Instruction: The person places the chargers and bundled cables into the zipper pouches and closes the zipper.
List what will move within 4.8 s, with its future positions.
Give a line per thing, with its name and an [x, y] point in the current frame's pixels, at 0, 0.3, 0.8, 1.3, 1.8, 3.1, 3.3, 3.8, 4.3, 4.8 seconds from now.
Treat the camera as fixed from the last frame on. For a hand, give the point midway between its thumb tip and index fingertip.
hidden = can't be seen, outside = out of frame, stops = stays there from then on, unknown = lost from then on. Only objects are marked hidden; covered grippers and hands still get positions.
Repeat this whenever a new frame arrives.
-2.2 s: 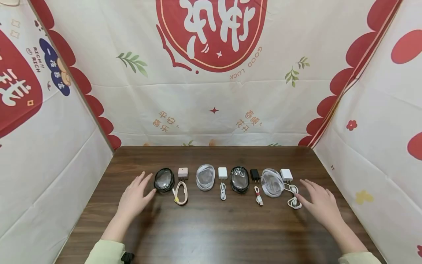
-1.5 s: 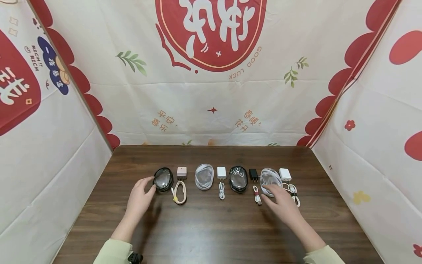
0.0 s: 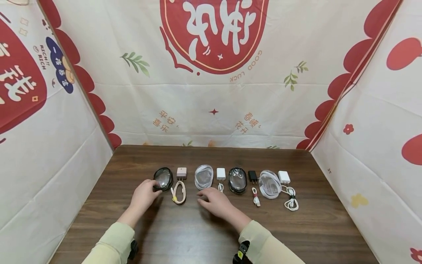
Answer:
left hand: [167, 190] [166, 193] [165, 191] [163, 184] [163, 181] [159, 180] stops
right hand: [204, 198] [199, 196] [192, 195] stops

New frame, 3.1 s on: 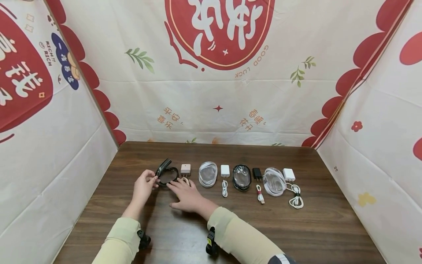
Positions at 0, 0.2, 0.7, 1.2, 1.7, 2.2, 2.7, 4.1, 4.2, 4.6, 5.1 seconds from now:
black-rimmed clear zipper pouch: [167, 175] [166, 173] [166, 172] [167, 173] [165, 174] [166, 177] [168, 181] stops
coiled cream cable with yellow tie: [184, 181] [184, 181] [184, 181] [183, 189] [183, 190] [185, 184] [180, 179] [170, 187] stops

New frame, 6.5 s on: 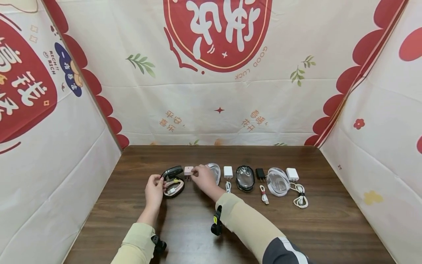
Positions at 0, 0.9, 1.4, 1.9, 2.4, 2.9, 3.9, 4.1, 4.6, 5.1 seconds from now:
black-rimmed clear zipper pouch: [173, 182] [172, 181] [172, 181] [174, 182] [176, 184] [178, 185] [179, 186] [179, 187] stops
pink charger: [189, 171] [188, 172] [189, 174] [193, 174] [192, 179] [185, 185] [182, 187] [182, 187] [184, 188] hidden
left hand: [169, 178] [168, 178] [169, 179] [170, 180] [173, 184] [176, 186] [177, 188] [178, 188] [179, 190] [180, 193]
right hand: [198, 174] [196, 174] [199, 176] [201, 176] [200, 181] [192, 188] [188, 190] [188, 190] [197, 180] [188, 185]

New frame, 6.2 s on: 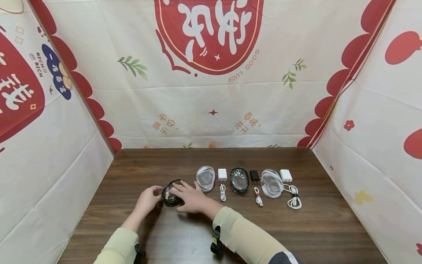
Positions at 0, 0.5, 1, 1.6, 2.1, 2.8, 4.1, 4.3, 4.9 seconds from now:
left hand: [169, 192] [171, 194] [168, 193] [168, 196] [170, 189] [169, 182] [171, 179] [174, 184] [180, 195]

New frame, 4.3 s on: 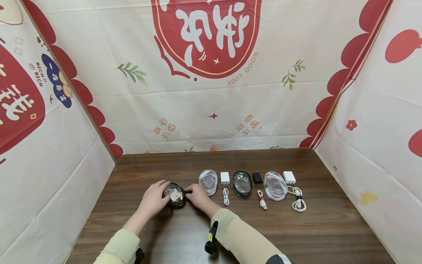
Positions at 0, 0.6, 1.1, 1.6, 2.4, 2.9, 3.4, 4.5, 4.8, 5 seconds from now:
left hand: [176, 189] [182, 200] [184, 201] [182, 202] [182, 204] [183, 204] [184, 203] [188, 206] unknown
right hand: [192, 193] [192, 195] [193, 193] [192, 194] [192, 196] [191, 203] [192, 203] [197, 196] stops

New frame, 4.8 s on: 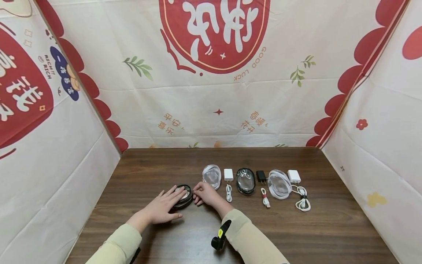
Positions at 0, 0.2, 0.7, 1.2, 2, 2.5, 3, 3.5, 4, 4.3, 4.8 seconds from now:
black-rimmed clear zipper pouch: [181, 197] [182, 197] [182, 197] [183, 198] [184, 198] [185, 199] [186, 200] [187, 201] [189, 199] [192, 196] [193, 194]

